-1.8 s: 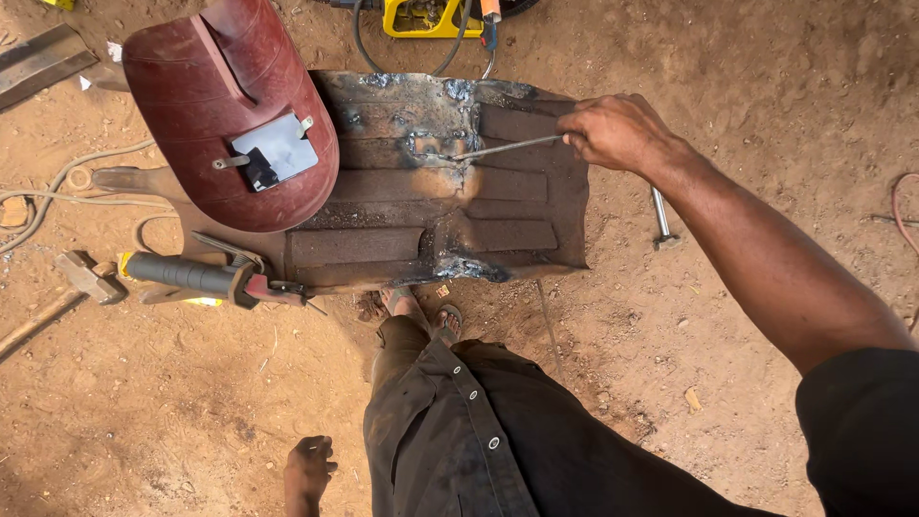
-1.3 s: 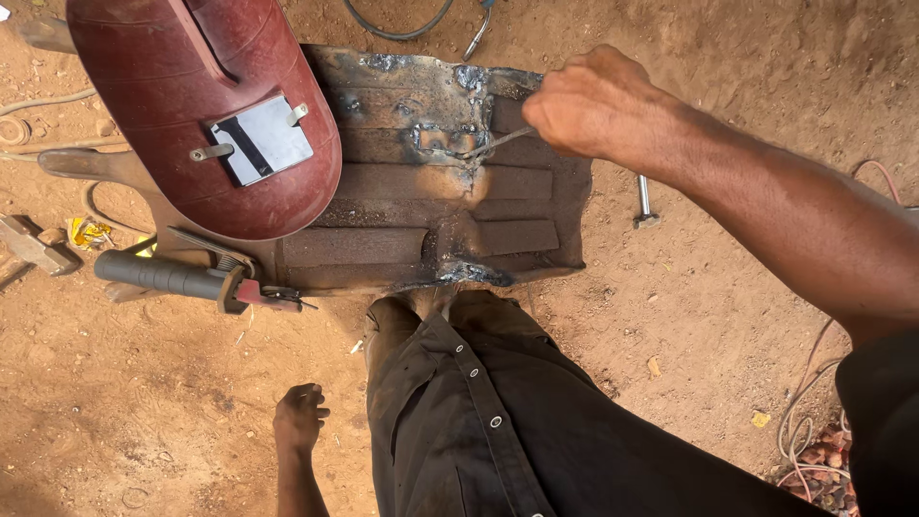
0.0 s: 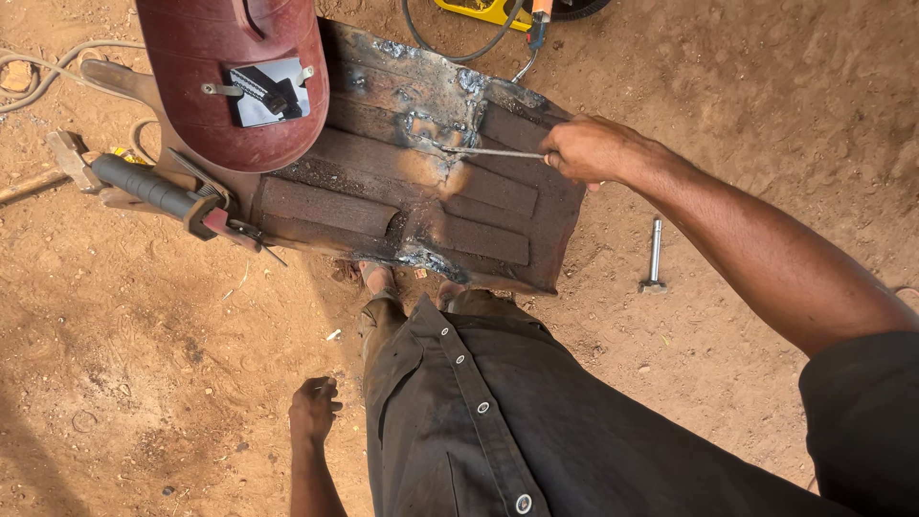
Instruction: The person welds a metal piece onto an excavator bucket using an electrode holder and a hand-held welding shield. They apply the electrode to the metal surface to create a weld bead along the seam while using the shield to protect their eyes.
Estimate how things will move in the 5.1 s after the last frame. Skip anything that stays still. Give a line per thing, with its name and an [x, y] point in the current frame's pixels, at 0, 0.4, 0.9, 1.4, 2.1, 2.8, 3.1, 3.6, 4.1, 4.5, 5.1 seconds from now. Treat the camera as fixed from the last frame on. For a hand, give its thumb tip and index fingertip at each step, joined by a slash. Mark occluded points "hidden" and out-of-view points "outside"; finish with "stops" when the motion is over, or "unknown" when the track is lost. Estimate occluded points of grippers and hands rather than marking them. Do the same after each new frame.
thin metal rod: [498, 152] [473, 151] [399, 275] [316, 357] [165, 295] [161, 235] [123, 230] [107, 235] [65, 226] [82, 233] [143, 294]
left hand: [331, 380]/[328, 381] [316, 399]/[315, 401] [266, 456]/[264, 459] [169, 378]/[164, 375] [106, 389]/[111, 378] outside outside outside outside outside outside
right hand: [552, 160]/[550, 155] [525, 154]/[518, 144] [460, 300]/[460, 282] [361, 408]/[360, 398] [198, 336]/[205, 326] [165, 278]/[167, 272] [115, 272]/[103, 270] [92, 275]/[70, 284] [42, 254]/[11, 256] [53, 260]/[28, 258] [121, 358]/[123, 347]

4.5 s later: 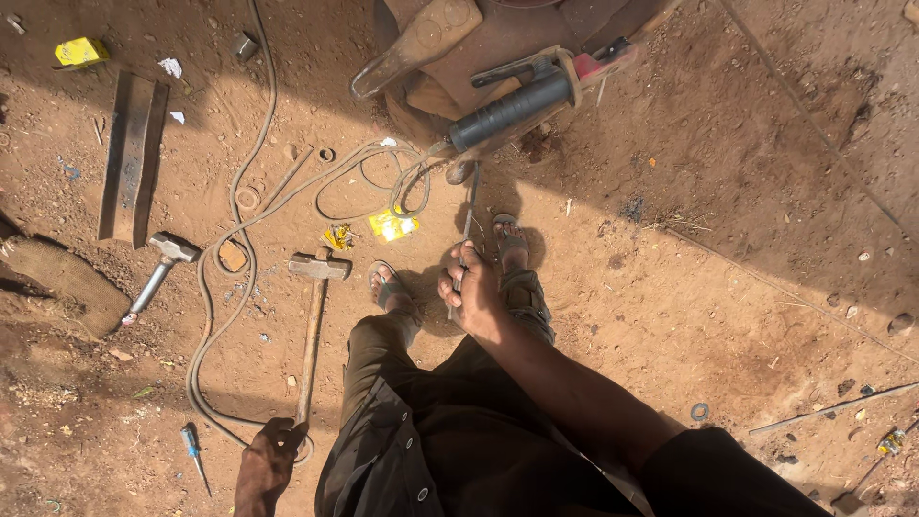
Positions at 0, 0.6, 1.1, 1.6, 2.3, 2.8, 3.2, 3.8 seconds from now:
electrode holder with grey handle: [538, 95] [538, 95] [617, 10] [627, 23] [628, 38] outside outside [494, 41]
thin metal rod: [470, 208] [605, 157] outside outside outside outside outside outside
left hand: [295, 441]/[291, 429] [364, 322]/[362, 297] [532, 118]/[505, 96] [585, 130]/[560, 95] [578, 136]/[551, 108] [577, 105]/[529, 77] [540, 81]/[499, 74] [469, 94]/[429, 107]
right hand: [471, 242]/[458, 255] [629, 207]/[612, 211] outside outside outside outside outside outside

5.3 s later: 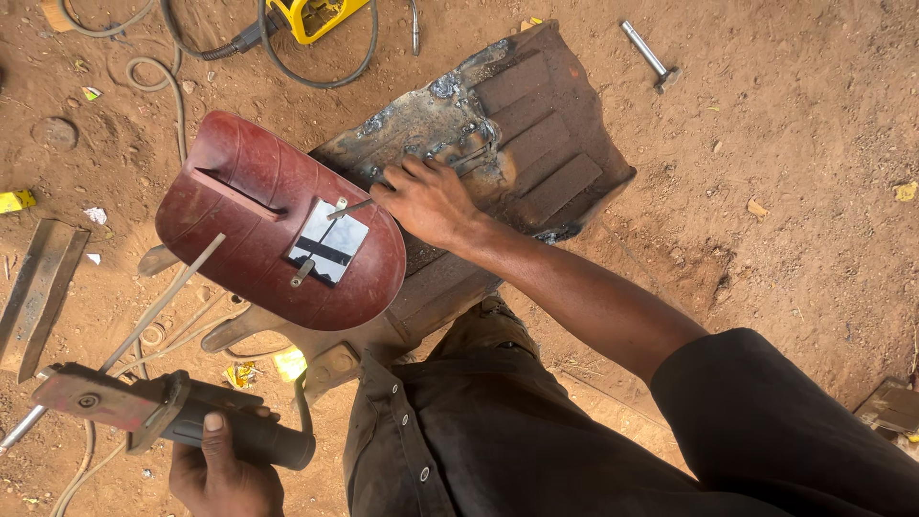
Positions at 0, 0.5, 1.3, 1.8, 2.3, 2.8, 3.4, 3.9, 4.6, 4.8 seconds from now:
electrode holder with grey handle: [172, 414] [240, 283] [339, 245] [346, 226] [396, 228] [567, 301] [799, 351] [555, 233] [539, 222] [536, 221]
thin metal rod: [359, 204] [372, 209] [465, 178] [452, 211] [435, 206] [421, 201] [431, 181] [431, 177] [429, 184] [429, 184]
left hand: [211, 413]/[209, 393] [208, 296]/[286, 275] [335, 254]/[367, 247] [337, 234]/[364, 227] [359, 225]/[380, 231] [350, 212]/[350, 224] [388, 216]/[381, 221] [389, 221]/[383, 223] [395, 214]/[383, 218] [393, 214]/[383, 218]
right hand: [392, 199]/[386, 191] [395, 204]/[390, 189] [401, 217]/[396, 202] [349, 349]/[401, 280] [378, 327]/[395, 259] [503, 368]/[518, 300] [790, 396]/[751, 313] [546, 251]/[557, 232] [524, 240]/[546, 216] [523, 239]/[548, 217]

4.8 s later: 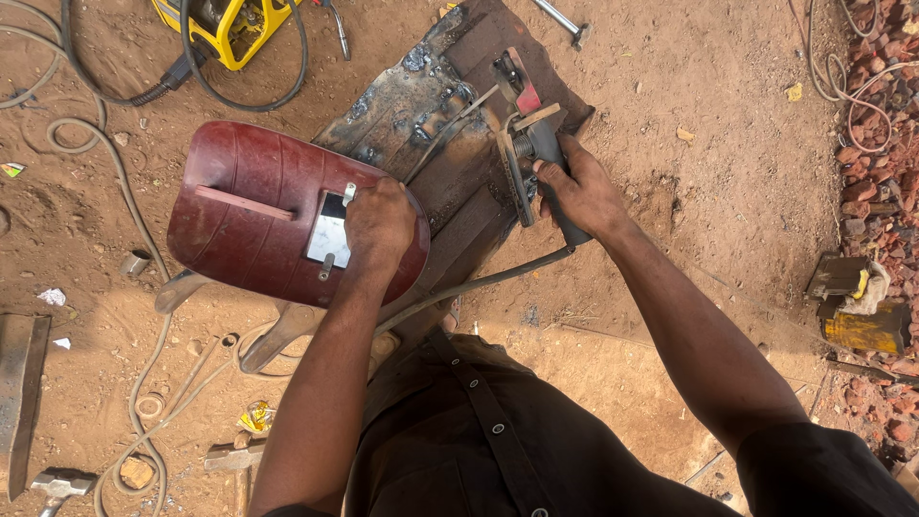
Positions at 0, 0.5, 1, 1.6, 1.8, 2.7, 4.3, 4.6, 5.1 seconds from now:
red hand-held welding shield: [296, 214] [296, 214] [296, 214] [296, 214] [296, 214] [296, 214] [131, 148] [224, 110] [432, 157]
electrode holder with grey handle: [541, 148] [536, 150] [534, 154] [539, 166] [529, 177] [525, 175] [545, 179] [544, 183] [555, 263]
thin metal rod: [432, 146] [429, 152] [431, 153] [430, 153] [430, 152] [430, 155] [437, 171] stops
left hand: [402, 187]/[390, 196] [402, 193]/[389, 198] [400, 201]/[387, 197] [399, 186]/[384, 193] [400, 187]/[384, 191] [399, 199]/[388, 201] [110, 210]/[82, 211] [273, 149]/[260, 170] [416, 205]/[394, 212]
right hand: [538, 164]/[548, 145] [533, 165]/[539, 159] [527, 169]/[537, 160] [536, 197]/[550, 165] [528, 205]/[544, 177] [524, 199]/[540, 176] [540, 206]/[549, 184] [541, 207]/[547, 189] [538, 203]/[540, 215]

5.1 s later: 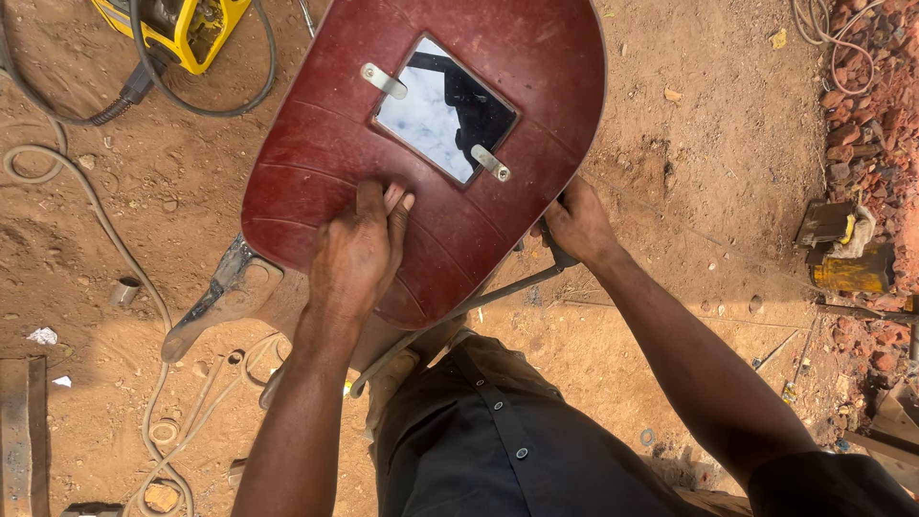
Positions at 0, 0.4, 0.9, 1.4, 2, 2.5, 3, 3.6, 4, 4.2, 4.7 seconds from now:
red hand-held welding shield: [428, 151] [435, 156] [431, 154] [427, 156] [264, 110] [376, 137] [356, 132] [325, 131] [412, 157] stops
electrode holder with grey handle: [556, 244] [557, 251] [552, 253] [550, 252] [539, 171] [528, 179] [539, 173] [529, 179] [534, 217] stops
left hand: [409, 198]/[385, 207] [415, 204]/[390, 206] [410, 204]/[387, 212] [409, 204]/[385, 211] [312, 166]/[301, 182] [378, 191]/[357, 202] [373, 181]/[355, 189] [351, 180]/[330, 195] [402, 204]/[383, 214] stops
right hand: [535, 183]/[537, 194] [535, 194]/[531, 203] [537, 192]/[534, 203] [526, 189]/[535, 204] [538, 199]/[545, 174] [524, 201]/[532, 182] [531, 196]/[536, 174] [530, 202]/[527, 194] stops

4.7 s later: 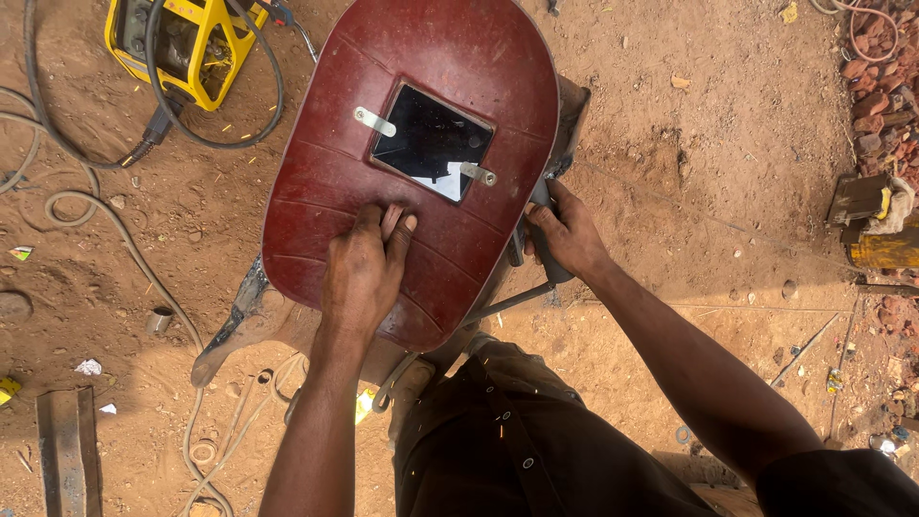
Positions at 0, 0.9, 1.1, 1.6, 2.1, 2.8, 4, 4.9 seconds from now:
red hand-held welding shield: [414, 172] [236, 282] [275, 285] [313, 265] [322, 236] stops
electrode holder with grey handle: [541, 218] [558, 177] [602, 202] [640, 242] [645, 239] [665, 238] [627, 229] [590, 242]
thin metal rod: [430, 183] [430, 183] [430, 183] [430, 183] [457, 137] hidden [437, 212] [417, 227]
left hand: [411, 218]/[395, 229] [267, 307]/[257, 318] [302, 309]/[289, 317] [344, 276]/[301, 271] [424, 169]/[408, 188] [351, 180]/[348, 139] [452, 269]/[443, 290] [439, 295]/[435, 293]
right hand: [533, 202]/[527, 192] [553, 204]/[546, 188] [600, 224]/[591, 204] [637, 259]/[630, 240] [647, 253]/[636, 238] [664, 250]/[647, 238] [631, 252]/[619, 232] [590, 294]/[605, 252]

